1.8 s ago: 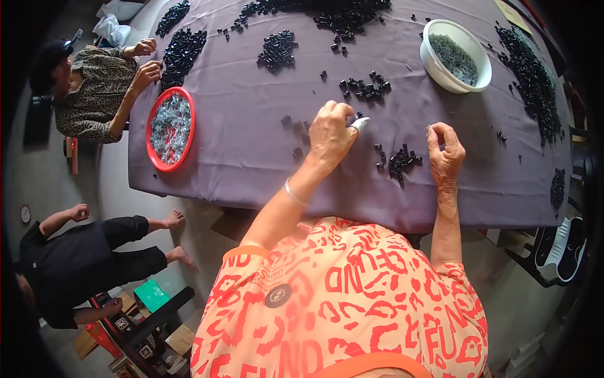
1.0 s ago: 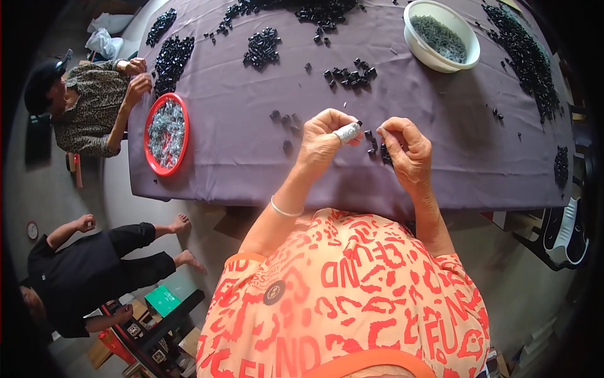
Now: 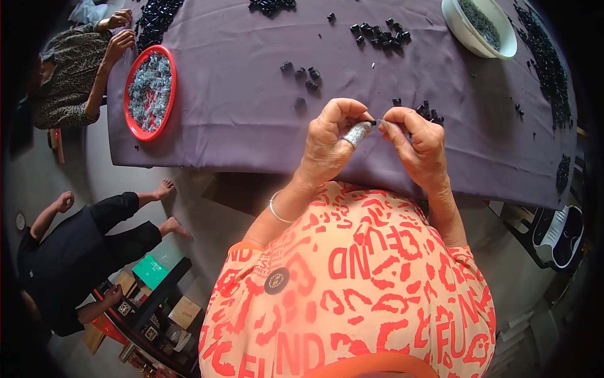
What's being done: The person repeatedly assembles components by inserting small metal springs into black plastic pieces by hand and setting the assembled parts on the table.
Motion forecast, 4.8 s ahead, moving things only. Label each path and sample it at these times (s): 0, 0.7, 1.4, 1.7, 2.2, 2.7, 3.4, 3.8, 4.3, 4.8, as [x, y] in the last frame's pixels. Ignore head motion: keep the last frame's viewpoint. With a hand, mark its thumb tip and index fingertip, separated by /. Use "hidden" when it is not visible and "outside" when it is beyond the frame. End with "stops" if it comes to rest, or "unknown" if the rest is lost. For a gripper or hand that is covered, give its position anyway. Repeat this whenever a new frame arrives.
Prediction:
small metal spring: [381, 121] [372, 130] [376, 126] [373, 125] [369, 114] [375, 123] [374, 118] [376, 116] [380, 126] [379, 132]
black plastic cap: hidden hidden hidden hidden hidden hidden [398, 71] [398, 103] [403, 126] [399, 137]
left hand: [368, 129]/[364, 109] [365, 134]/[362, 119] [354, 121]/[361, 110] [364, 132]/[371, 129] [353, 116]/[361, 113] [360, 122]/[368, 121] [358, 121]/[365, 116] [358, 120]/[366, 117] [363, 131]/[370, 124] [363, 138]/[368, 128]
right hand: [388, 123]/[389, 120] [378, 135]/[378, 127] [381, 124]/[379, 122] [378, 128]/[379, 125] [386, 83]/[383, 67] [385, 66]/[383, 59] [399, 75]/[395, 66] [401, 107]/[395, 92] [410, 128]/[410, 114] [403, 146]/[401, 125]

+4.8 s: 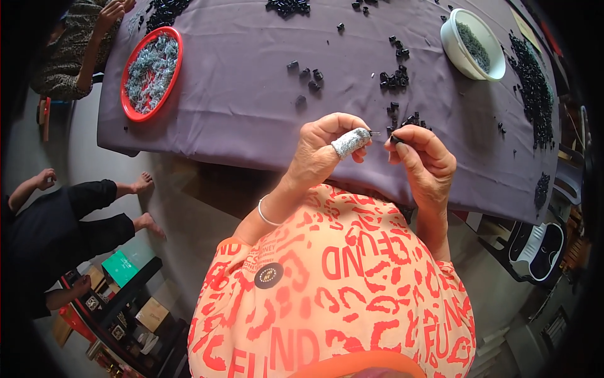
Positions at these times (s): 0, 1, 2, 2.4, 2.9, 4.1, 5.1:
black plastic cap: [394, 139] [378, 139] hidden hidden hidden hidden hidden
left hand: [361, 137]/[366, 130] [364, 145]/[366, 136] [362, 125]/[365, 115] [366, 124]/[364, 126] [353, 133]/[352, 123] [304, 97]/[303, 84] [356, 121]/[357, 123]
right hand: [398, 147]/[397, 129] [383, 147]/[385, 136] [374, 130]/[373, 114] [375, 130]/[372, 110] [336, 138]/[338, 103] [395, 100]/[396, 91] [419, 76]/[423, 70]

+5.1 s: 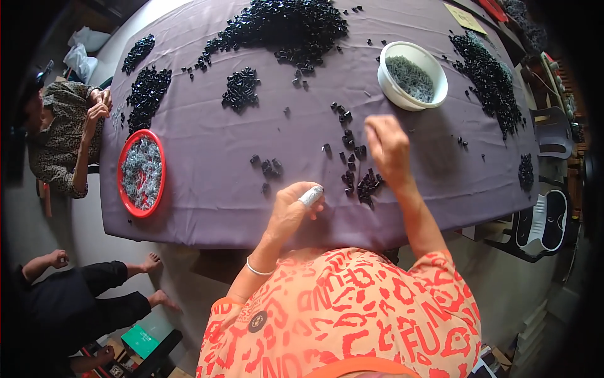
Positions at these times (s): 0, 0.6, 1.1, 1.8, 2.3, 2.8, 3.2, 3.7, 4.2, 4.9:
small black plastic plug: hidden hidden [320, 182] [326, 195] [326, 200] [329, 198] [321, 191] [323, 191] [320, 191] [320, 198]
black plastic cap: [327, 148] [327, 148] [327, 148] [327, 148] [327, 148] [327, 148] [329, 146] [341, 164] [336, 186] [328, 200]
right hand: [367, 130]/[368, 125] [375, 119]/[378, 117] [373, 135]/[376, 133] [338, 198]/[335, 193] [334, 201]/[332, 197] [334, 201]/[334, 198] [338, 149]/[339, 141] [344, 169]/[343, 157] [341, 190]/[339, 179] [339, 202]/[337, 195]

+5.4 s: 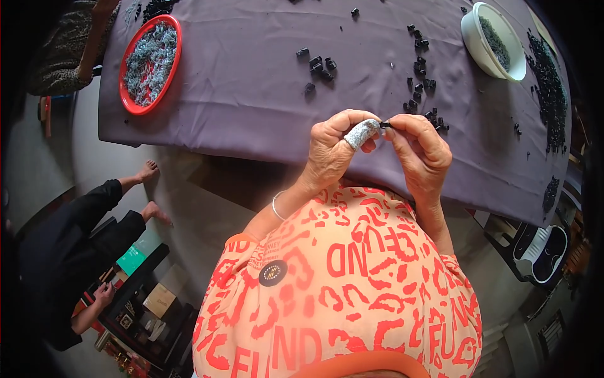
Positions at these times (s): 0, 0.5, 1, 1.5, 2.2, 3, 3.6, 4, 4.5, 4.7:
left hand: [371, 126]/[377, 121] [376, 130]/[380, 122] [375, 123]/[380, 117] [386, 112]/[384, 117] [386, 118]/[386, 121] [379, 133]/[374, 125] [303, 78]/[305, 66] [334, 78]/[332, 63] [312, 83]/[310, 69] [355, 72]/[356, 50]
right hand: [390, 132]/[393, 123] [391, 130]/[393, 121] [387, 123]/[381, 115] [392, 118]/[389, 100] [387, 103]/[382, 87] [353, 119]/[349, 89] [419, 73]/[422, 62] [432, 104]/[436, 93] [435, 97]/[437, 88] [418, 51]/[420, 35]

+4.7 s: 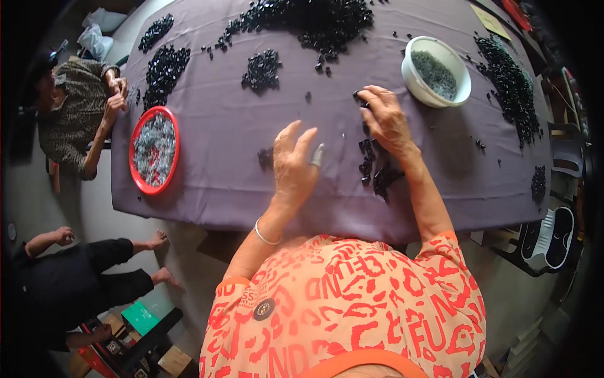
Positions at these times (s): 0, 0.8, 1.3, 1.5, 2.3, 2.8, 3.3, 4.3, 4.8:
handful of metal springs: hidden hidden [416, 63] [434, 63] [375, 106] [380, 109] stops
small metal spring: hidden hidden hidden hidden hidden hidden [360, 136] [383, 157] [375, 169]
bunch of black plastic caps: [363, 130] [363, 130] [368, 129] [362, 140] [337, 156] [338, 164] stops
left hand: [314, 148]/[309, 130] [355, 153]/[355, 135] [381, 146]/[376, 121] [374, 163]/[372, 144] [347, 168]/[348, 156] [345, 169]/[346, 157] [333, 181]/[331, 163] [309, 168]/[309, 152] [324, 160]/[323, 149]
right hand: [364, 111]/[362, 96] [412, 81]/[411, 62] [417, 77]/[413, 67] [427, 66]/[425, 61] [384, 94]/[383, 91] [375, 118]/[368, 109] [366, 138]/[361, 127] [386, 163]/[384, 157] [377, 172]/[376, 167]

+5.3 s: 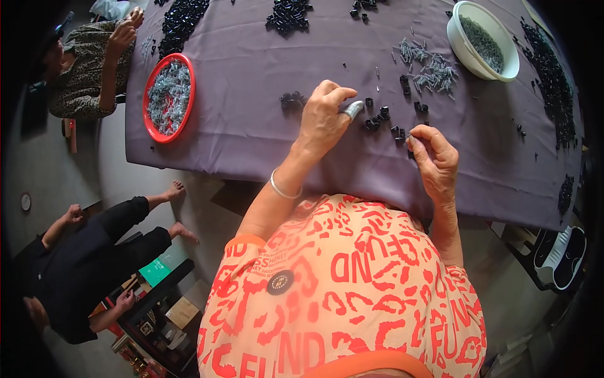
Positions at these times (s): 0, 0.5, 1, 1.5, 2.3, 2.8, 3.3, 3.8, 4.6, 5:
small black plastic plug: hidden [371, 121] [370, 141] [368, 151] [360, 151] [362, 142] [361, 133] [354, 139] [380, 150] [381, 151]
small metal spring: [409, 136] [393, 131] [373, 142] [370, 152] [362, 150] [366, 142] [362, 139] [359, 137] [386, 150] [385, 153]
black plastic cap: hidden hidden [369, 103] [369, 103] [369, 103] [378, 100] [377, 109] [376, 120] [395, 150] [391, 152]
left hand: [354, 110]/[353, 97] [367, 119]/[365, 114] [362, 145]/[364, 136] [360, 157]/[364, 149] [355, 155]/[358, 149] [355, 144]/[358, 141] [360, 133]/[363, 132] [350, 138]/[354, 136] [374, 154]/[375, 147] [374, 157]/[376, 148]
right hand: [411, 141]/[411, 133] [400, 136]/[399, 129] [380, 143]/[379, 138] [375, 156]/[376, 149] [370, 151]/[368, 147] [383, 104]/[385, 95] [383, 107]/[384, 101] [386, 123]/[383, 113] [403, 154]/[401, 142] [398, 159]/[396, 147]

